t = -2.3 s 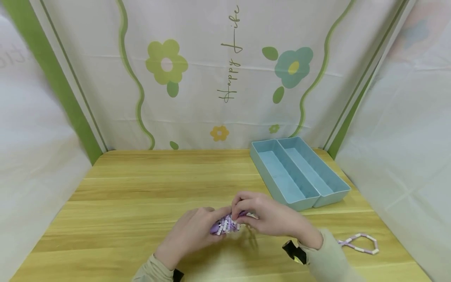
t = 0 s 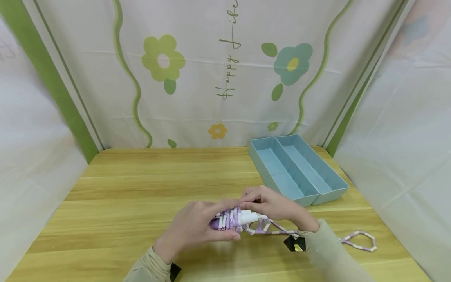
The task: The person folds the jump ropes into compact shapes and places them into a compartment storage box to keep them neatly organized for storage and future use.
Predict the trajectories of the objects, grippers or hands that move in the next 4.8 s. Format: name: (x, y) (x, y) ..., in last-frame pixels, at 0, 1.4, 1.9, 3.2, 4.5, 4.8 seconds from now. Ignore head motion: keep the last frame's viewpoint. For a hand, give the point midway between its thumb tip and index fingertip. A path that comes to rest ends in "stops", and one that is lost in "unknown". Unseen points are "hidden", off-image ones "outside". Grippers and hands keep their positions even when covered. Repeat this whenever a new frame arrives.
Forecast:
purple and white beaded jump rope: (230, 220) (217, 194) (218, 191) (220, 192) (223, 199) (224, 199)
left hand: (241, 223) (226, 195) (226, 192) (228, 192) (230, 203) (232, 203)
right hand: (240, 210) (239, 221) (236, 224) (229, 220) stops

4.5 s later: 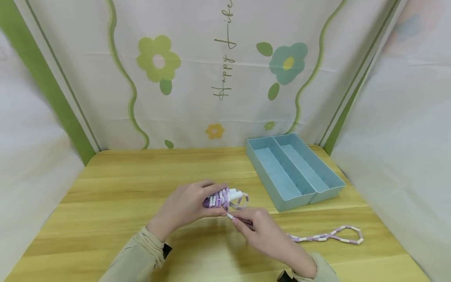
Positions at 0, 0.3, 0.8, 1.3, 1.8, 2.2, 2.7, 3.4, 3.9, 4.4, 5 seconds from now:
purple and white beaded jump rope: (220, 199) (221, 199) (223, 205) (224, 208) (228, 217) (226, 216) (224, 221) (221, 215) (220, 216) (217, 205) (210, 195)
left hand: (226, 203) (228, 202) (230, 211) (234, 215) (236, 224) (235, 222) (232, 228) (231, 219) (229, 218) (224, 204) (216, 192)
right hand: (227, 223) (229, 221) (228, 220) (232, 215) (238, 215) (238, 211) (234, 208) (237, 202) (241, 207) (243, 206) (240, 213)

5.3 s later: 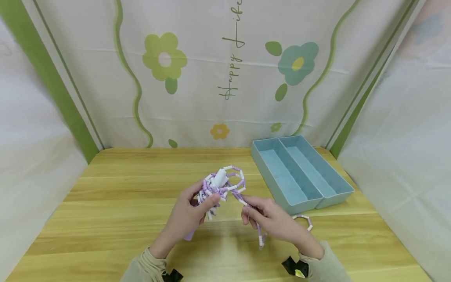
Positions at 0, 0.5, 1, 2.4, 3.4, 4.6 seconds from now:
purple and white beaded jump rope: (211, 193) (212, 193) (215, 195) (226, 212) (227, 215) (236, 231)
left hand: (217, 189) (217, 187) (223, 189) (235, 216) (235, 217) (244, 237)
right hand: (241, 215) (229, 213) (227, 220) (240, 235) (239, 227) (244, 214)

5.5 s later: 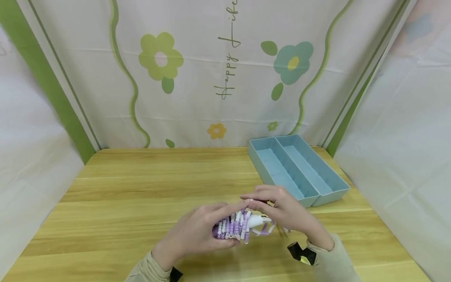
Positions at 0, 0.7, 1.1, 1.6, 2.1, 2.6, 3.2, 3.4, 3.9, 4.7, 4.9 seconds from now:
purple and white beaded jump rope: (234, 226) (228, 218) (221, 207) (217, 199) (212, 191) (212, 190) (212, 190) (212, 190) (208, 186) (213, 191) (216, 195)
left hand: (243, 225) (237, 220) (229, 209) (226, 199) (219, 190) (219, 188) (220, 188) (219, 187) (214, 182) (219, 188) (222, 193)
right hand: (246, 204) (250, 201) (253, 198) (254, 201) (253, 202) (247, 204) (241, 211) (238, 211) (236, 210) (238, 212) (240, 212)

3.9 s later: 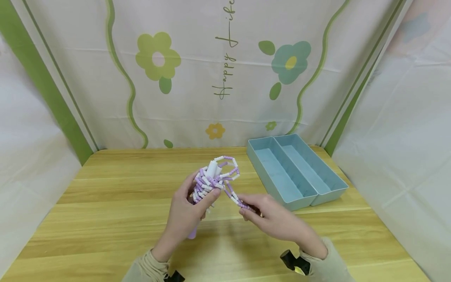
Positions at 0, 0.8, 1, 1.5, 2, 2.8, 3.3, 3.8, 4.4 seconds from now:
purple and white beaded jump rope: (206, 186) (210, 191) (213, 195) (222, 202) (227, 215) (229, 225) (231, 226) (234, 230) (235, 232)
left hand: (212, 182) (217, 187) (220, 192) (229, 204) (237, 217) (245, 230) (243, 231) (245, 234) (245, 237)
right hand: (234, 210) (236, 211) (238, 212) (234, 221) (231, 237) (238, 236) (243, 233) (243, 225) (243, 219)

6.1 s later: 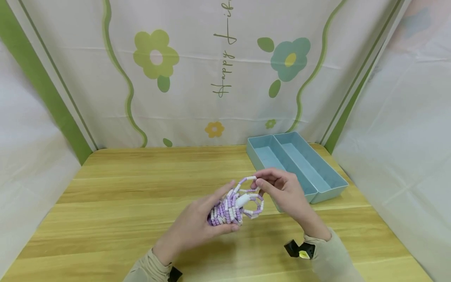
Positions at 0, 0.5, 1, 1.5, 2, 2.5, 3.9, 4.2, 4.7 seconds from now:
purple and white beaded jump rope: (226, 210) (225, 207) (222, 202) (222, 201) (221, 201) (222, 202) (222, 200) (223, 199) (218, 198)
left hand: (235, 207) (234, 203) (230, 196) (230, 195) (229, 196) (231, 197) (228, 194) (228, 195) (223, 191)
right hand: (256, 182) (257, 178) (250, 183) (249, 188) (250, 189) (250, 186) (247, 198) (246, 198) (243, 194)

